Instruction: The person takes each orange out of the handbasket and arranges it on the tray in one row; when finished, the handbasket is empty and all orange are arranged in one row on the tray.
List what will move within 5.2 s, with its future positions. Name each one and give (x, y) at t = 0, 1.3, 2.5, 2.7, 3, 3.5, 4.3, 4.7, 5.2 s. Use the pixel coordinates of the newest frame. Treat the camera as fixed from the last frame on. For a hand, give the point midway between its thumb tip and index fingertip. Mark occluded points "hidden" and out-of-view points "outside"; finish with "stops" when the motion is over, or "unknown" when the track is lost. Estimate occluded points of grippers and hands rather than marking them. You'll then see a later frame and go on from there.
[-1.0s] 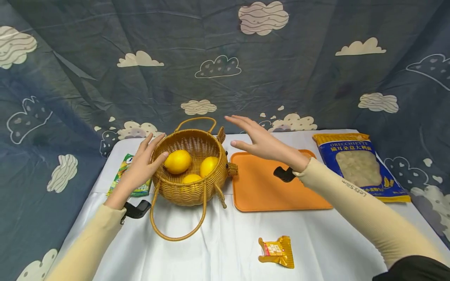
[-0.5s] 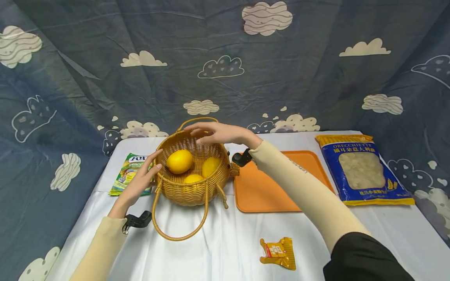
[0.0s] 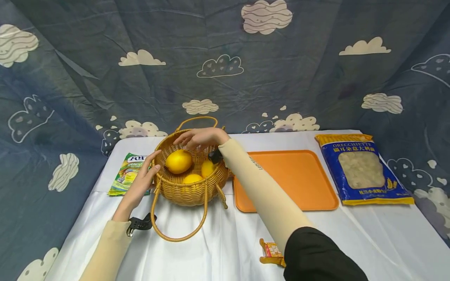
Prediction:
yellow-orange orange fruit: (179, 162) (183, 162) (222, 136) (246, 145) (258, 167) (252, 175) (255, 174) (258, 172) (258, 172)
right hand: (186, 146) (184, 160) (230, 129) (252, 138) (262, 160) (257, 169) (259, 165) (253, 148) (219, 137)

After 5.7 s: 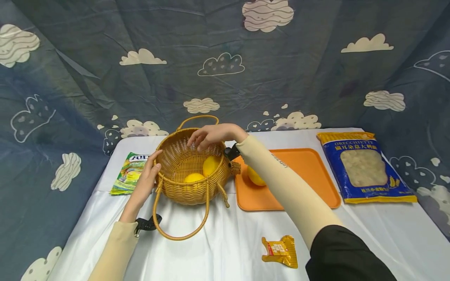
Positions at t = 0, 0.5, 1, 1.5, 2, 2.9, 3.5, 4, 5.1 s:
yellow-orange orange fruit: (212, 165) (212, 165) (207, 166) (206, 166) (195, 154) (245, 134) (282, 149) (284, 166) (278, 168)
right hand: (199, 146) (199, 156) (201, 160) (204, 166) (193, 148) (250, 127) (286, 144) (285, 160) (285, 155)

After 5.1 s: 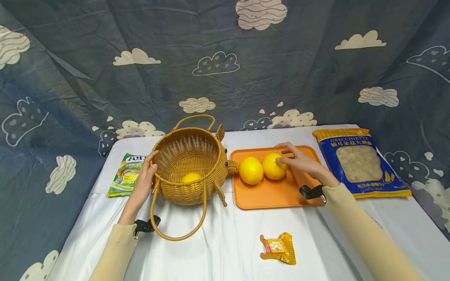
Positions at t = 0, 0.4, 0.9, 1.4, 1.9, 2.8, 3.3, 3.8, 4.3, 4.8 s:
yellow-orange orange fruit: (191, 179) (191, 179) (191, 179) (191, 179) (191, 179) (190, 174) (189, 168) (188, 145) (221, 131) (276, 138)
right hand: (281, 153) (263, 137) (209, 136) (190, 152) (189, 170) (188, 171) (186, 166) (187, 140) (222, 123) (279, 130)

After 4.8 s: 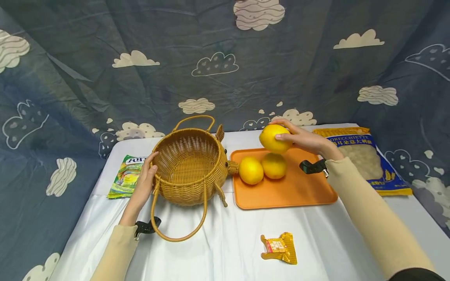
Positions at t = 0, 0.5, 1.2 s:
yellow-orange orange fruit: (276, 138) (299, 158) (298, 162)
right hand: (278, 130) (300, 146) (300, 153)

